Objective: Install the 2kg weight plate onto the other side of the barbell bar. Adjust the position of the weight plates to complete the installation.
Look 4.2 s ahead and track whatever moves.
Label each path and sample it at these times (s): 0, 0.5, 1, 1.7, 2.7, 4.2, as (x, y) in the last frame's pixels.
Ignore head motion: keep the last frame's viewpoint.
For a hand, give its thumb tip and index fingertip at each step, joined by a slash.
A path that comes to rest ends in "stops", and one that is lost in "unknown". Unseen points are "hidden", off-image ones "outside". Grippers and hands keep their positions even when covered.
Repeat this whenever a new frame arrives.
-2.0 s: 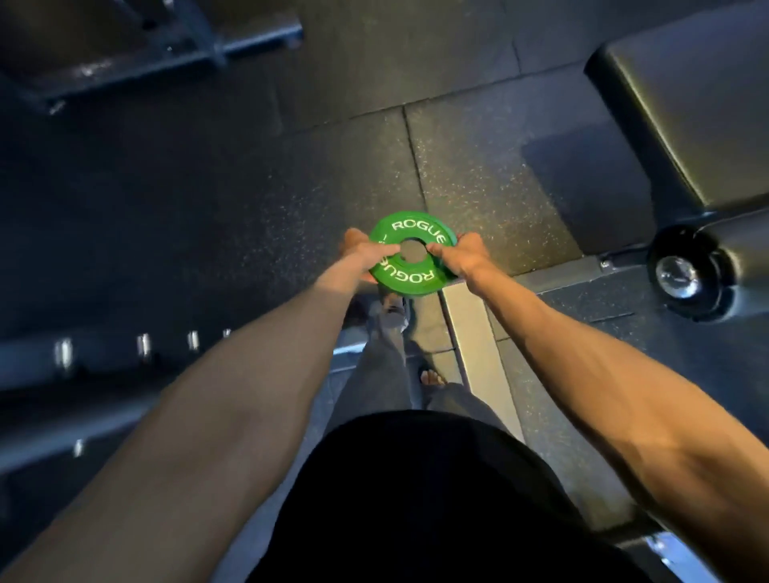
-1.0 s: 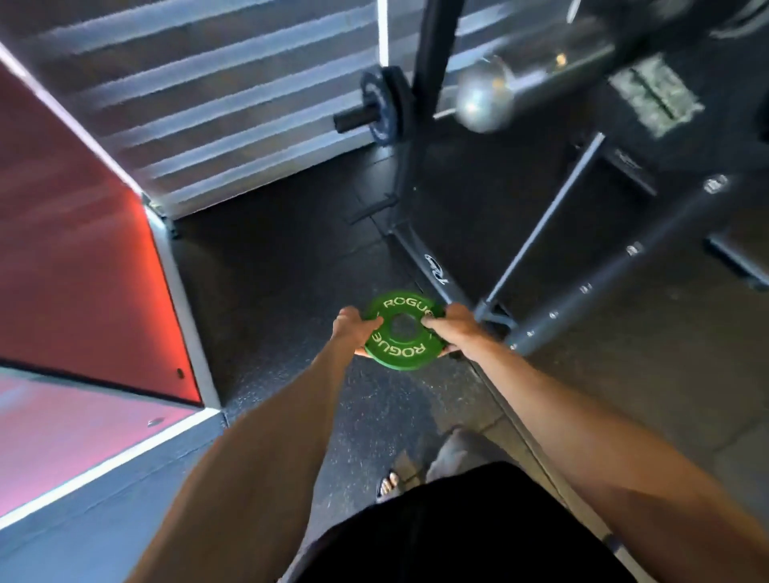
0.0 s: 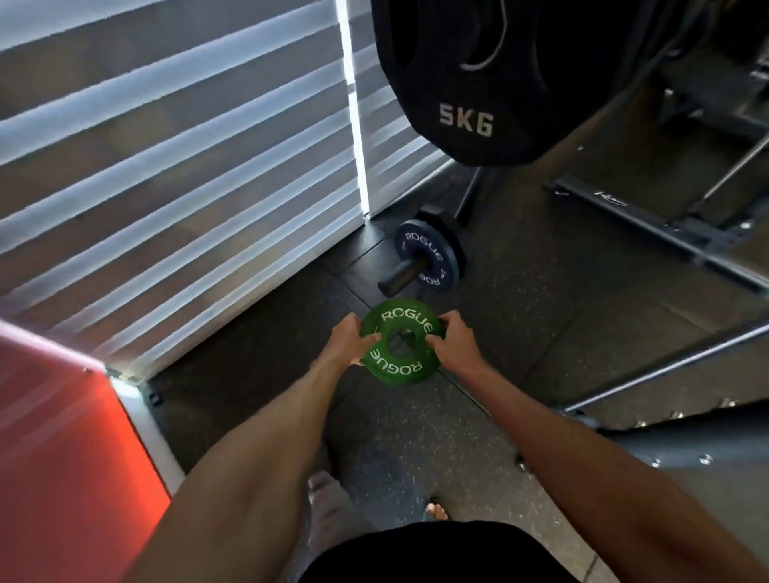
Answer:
small green Rogue plate: (402, 341) (389, 296) (405, 282) (437, 256) stops
black 5 kg Hammer Strength plate: (493, 54) (493, 54) (493, 54) (493, 54) (493, 54) outside
left hand: (379, 337)/(362, 332) (361, 279)/(359, 268) (376, 264)/(375, 256) (412, 236)/(413, 240) (388, 127)/(398, 131) outside
right hand: (428, 339)/(440, 325) (402, 290)/(415, 284) (417, 289)/(427, 286) (446, 250)/(440, 269) (394, 171)/(400, 186) outside

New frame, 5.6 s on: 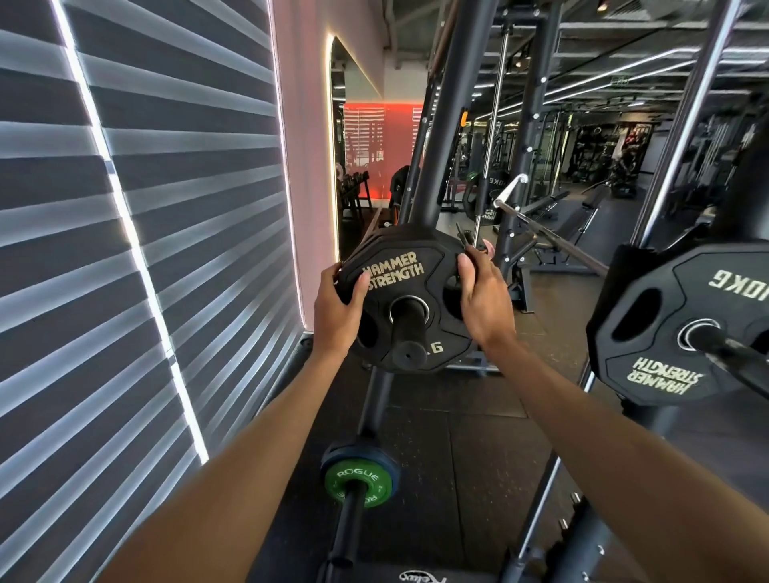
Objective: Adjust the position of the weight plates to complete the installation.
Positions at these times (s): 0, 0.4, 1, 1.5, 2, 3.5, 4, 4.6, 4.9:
left hand: (366, 273)/(347, 264) (291, 216)/(289, 222) (134, 393)/(132, 401) (203, 397)/(201, 406) (261, 325)/(259, 331) (360, 251)/(360, 254) (394, 251)/(394, 254) stops
right hand: (465, 255)/(467, 248) (332, 199)/(333, 204) (171, 407)/(184, 417) (225, 396)/(233, 406) (276, 329)/(279, 336) (364, 253)/(363, 256) (388, 254)/(386, 255) (390, 255)/(388, 257) (391, 249)/(390, 256)

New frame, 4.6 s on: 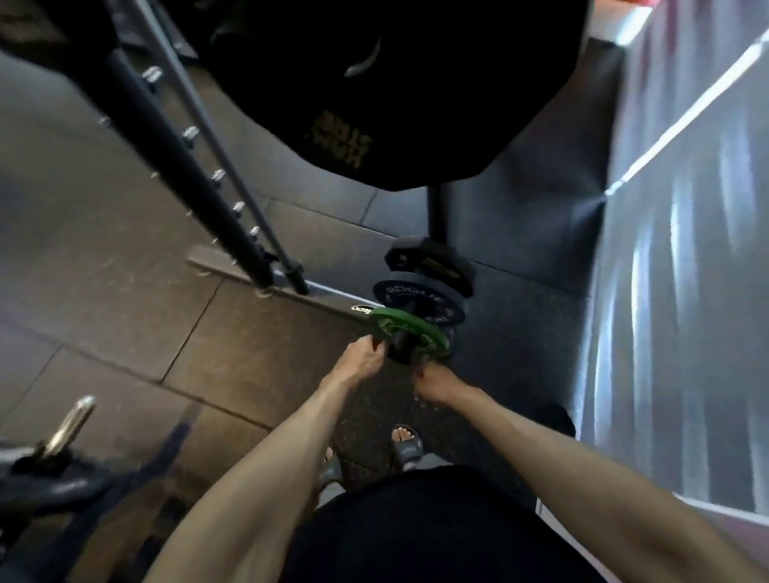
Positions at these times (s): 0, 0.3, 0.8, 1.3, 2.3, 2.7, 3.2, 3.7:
small green Rogue plate: (408, 332) (410, 328) (419, 299) (426, 278) (401, 302) stops
dark blue Rogue plate: (418, 302) (418, 302) (423, 289) (430, 269) (399, 291) stops
black 5 kg Hammer Strength plate: (373, 66) (373, 66) (373, 66) (373, 66) (373, 66) outside outside outside
left hand: (384, 341)/(378, 352) (399, 329)/(390, 338) (407, 297)/(398, 308) (419, 277)/(410, 286) (207, 91)/(239, 107) outside outside outside
right hand: (414, 378)/(416, 391) (421, 339)/(422, 347) (432, 305)/(423, 324) (437, 282)/(433, 301) (473, 206)/(480, 207) outside outside outside

